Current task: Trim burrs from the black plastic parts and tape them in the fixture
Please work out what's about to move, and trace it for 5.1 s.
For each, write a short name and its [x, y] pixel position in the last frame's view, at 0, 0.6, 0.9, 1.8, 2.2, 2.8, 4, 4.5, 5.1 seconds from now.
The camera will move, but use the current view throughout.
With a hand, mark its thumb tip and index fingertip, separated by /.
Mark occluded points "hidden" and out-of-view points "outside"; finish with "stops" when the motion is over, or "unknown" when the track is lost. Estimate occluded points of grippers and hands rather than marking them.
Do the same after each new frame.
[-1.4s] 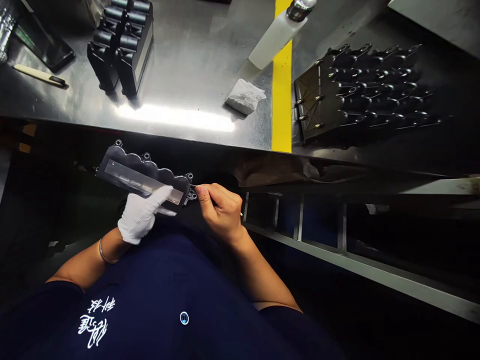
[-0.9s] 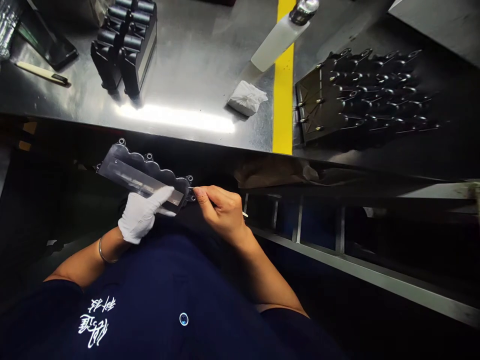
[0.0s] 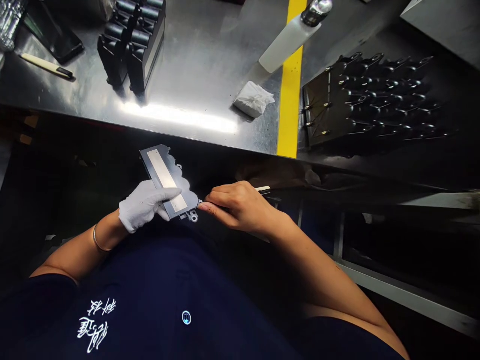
black plastic scalloped part: [168, 182] [169, 185] [153, 168] [182, 214] [180, 229] [177, 215] [185, 220] [183, 221] [181, 221]
slim trimming knife: [233, 196] [233, 199] [231, 209] [220, 200] [215, 199] [212, 203] [216, 203] stops
left hand: [184, 189]/[185, 192] [184, 191]/[186, 191] [168, 175]/[175, 175] [193, 191]/[183, 200] [195, 205]/[186, 211] [187, 192]/[180, 200] [194, 199]/[185, 205] stops
right hand: [200, 207]/[213, 214] [201, 214]/[216, 221] [201, 226]/[212, 228] [203, 194]/[196, 194] [199, 195]/[194, 197] [201, 199]/[200, 213] [207, 202]/[213, 221] [211, 202]/[207, 214] [209, 203]/[204, 215]

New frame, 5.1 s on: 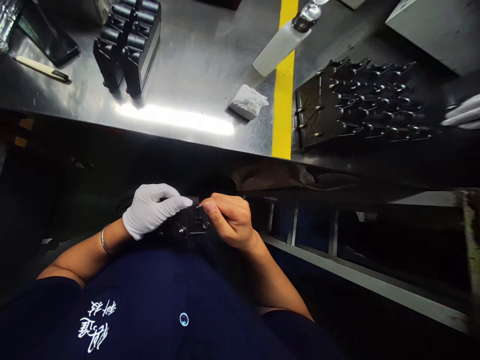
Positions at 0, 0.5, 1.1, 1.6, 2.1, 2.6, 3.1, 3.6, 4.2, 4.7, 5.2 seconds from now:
black plastic scalloped part: [179, 223] [183, 237] [175, 217] [175, 217] [175, 206] [175, 203] [167, 201] [168, 201] [180, 199] [192, 154] [204, 109]
slim trimming knife: [212, 204] [212, 219] [211, 208] [220, 225] [212, 207] [209, 205] [215, 190] [212, 200] [221, 225] [219, 159] [204, 156]
left hand: [190, 199]/[181, 208] [194, 206]/[183, 213] [184, 193]/[175, 201] [189, 196]/[177, 204] [183, 179]/[172, 194] [182, 174]/[170, 192] [176, 165]/[174, 185] [176, 167]/[171, 186] [184, 169]/[171, 185] unknown
right hand: [206, 205]/[201, 217] [209, 224]/[218, 242] [205, 209]/[203, 221] [213, 251]/[210, 239] [192, 217]/[207, 214] [196, 209]/[212, 214] [207, 187]/[202, 191] [198, 192]/[194, 199] [213, 224]/[206, 232] [213, 135]/[215, 152] [216, 98]/[210, 104]

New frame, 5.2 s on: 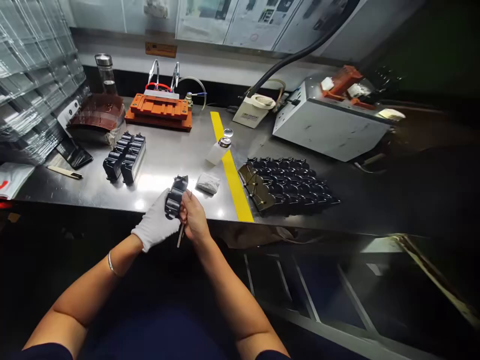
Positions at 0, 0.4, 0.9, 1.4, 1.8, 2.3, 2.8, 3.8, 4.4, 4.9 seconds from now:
black plastic scalloped part: [176, 197] [175, 205] [188, 205] [184, 190] [190, 194] [194, 213] [190, 217] [190, 220] [193, 221] [165, 186]
slim trimming knife: [181, 231] [188, 223] [218, 217] [252, 210] [263, 216] [231, 228] [224, 240] [218, 244] [225, 248] [289, 208]
left hand: [181, 215]/[177, 195] [178, 225]/[169, 197] [172, 227]/[185, 203] [170, 210]/[175, 176] [171, 215]/[177, 184] [170, 229]/[184, 213] [169, 230]/[185, 216] [168, 230]/[185, 219] [168, 234]/[185, 218] unknown
right hand: [182, 193]/[181, 192] [181, 206]/[185, 189] [202, 203]/[198, 198] [235, 201]/[233, 202] [249, 205]/[245, 211] [228, 227]/[218, 243] [202, 243]/[222, 252] [204, 248]/[224, 257] [208, 255]/[221, 259] [270, 201]/[281, 197]

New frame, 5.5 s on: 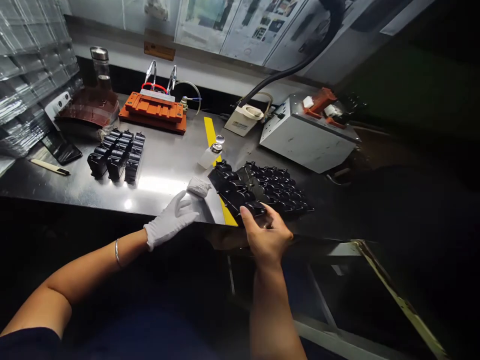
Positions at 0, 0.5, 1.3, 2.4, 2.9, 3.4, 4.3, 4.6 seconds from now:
black plastic scalloped part: [235, 192] [162, 225] stops
slim trimming knife: [266, 222] [205, 189] [187, 202] [209, 189] [193, 206] [200, 207] [200, 216] [199, 217]
white wiping pad: [199, 187] [195, 185] [175, 194] [201, 182] [207, 186] stops
left hand: [195, 211]/[188, 191] [152, 216]/[174, 223] [148, 211]/[174, 220] [142, 207]/[167, 219] [164, 227]/[156, 210] [163, 226]/[157, 209] stops
right hand: [238, 207]/[247, 203] [193, 194]/[196, 181] [170, 208]/[173, 197] [195, 188]/[204, 178] [183, 201]/[184, 206] [179, 199]/[181, 204] [179, 214]/[181, 218] [179, 214]/[181, 218]

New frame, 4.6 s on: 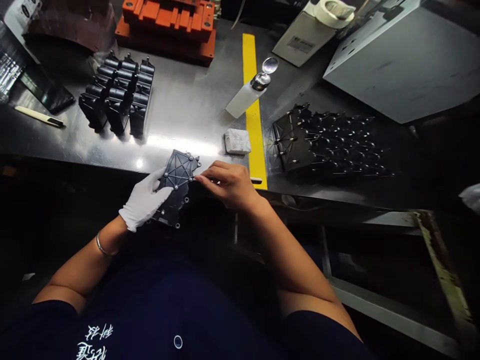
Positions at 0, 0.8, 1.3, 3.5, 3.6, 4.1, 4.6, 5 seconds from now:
black plastic scalloped part: [175, 186] [178, 186] [177, 214] [144, 208] [151, 201] [119, 201] [114, 200] [109, 198]
slim trimming knife: [225, 179] [220, 192] [231, 189] [208, 222] [209, 226] [178, 227] [191, 225] [189, 236]
left hand: [176, 187]/[171, 169] [179, 187]/[172, 167] [177, 216]/[184, 192] unknown
right hand: [199, 175]/[201, 180] [203, 181]/[203, 190] [207, 187]/[209, 190] [187, 222]/[187, 203] [181, 224]/[184, 202] [174, 225]/[171, 220] [182, 218]/[179, 219] [178, 235]/[175, 231]

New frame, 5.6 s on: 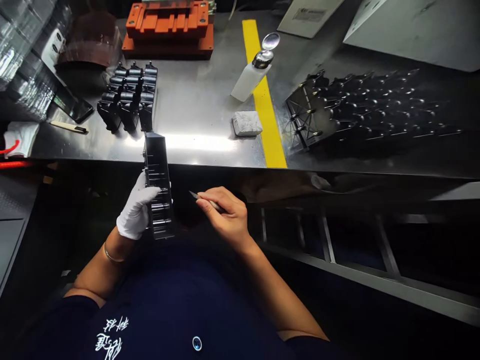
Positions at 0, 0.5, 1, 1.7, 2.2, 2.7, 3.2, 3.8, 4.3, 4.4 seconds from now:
black plastic scalloped part: [158, 186] [163, 183] [169, 213] [166, 229] [180, 216] [184, 203] [187, 210] [182, 211] [189, 225] [187, 225]
slim trimming knife: [210, 203] [197, 217] [224, 185] [215, 187] [216, 186] [237, 199] [246, 207] [228, 208] [230, 213] [229, 224]
left hand: [156, 181]/[162, 177] [170, 183]/[167, 174] [170, 213]/[181, 200] [169, 219]/[186, 223] [188, 223]/[187, 205] [184, 220]/[170, 186] [186, 228]/[176, 194] [177, 219]/[175, 200] [177, 231]/[188, 215] [176, 229]/[189, 217]
right hand: [199, 202]/[194, 200] [189, 218]/[184, 215] [214, 184]/[210, 180] [208, 185]/[203, 185] [207, 186]/[200, 191] [207, 210]/[214, 201] [206, 228]/[233, 222] [225, 207]/[225, 217] [222, 214]/[226, 225] [220, 225]/[236, 236]

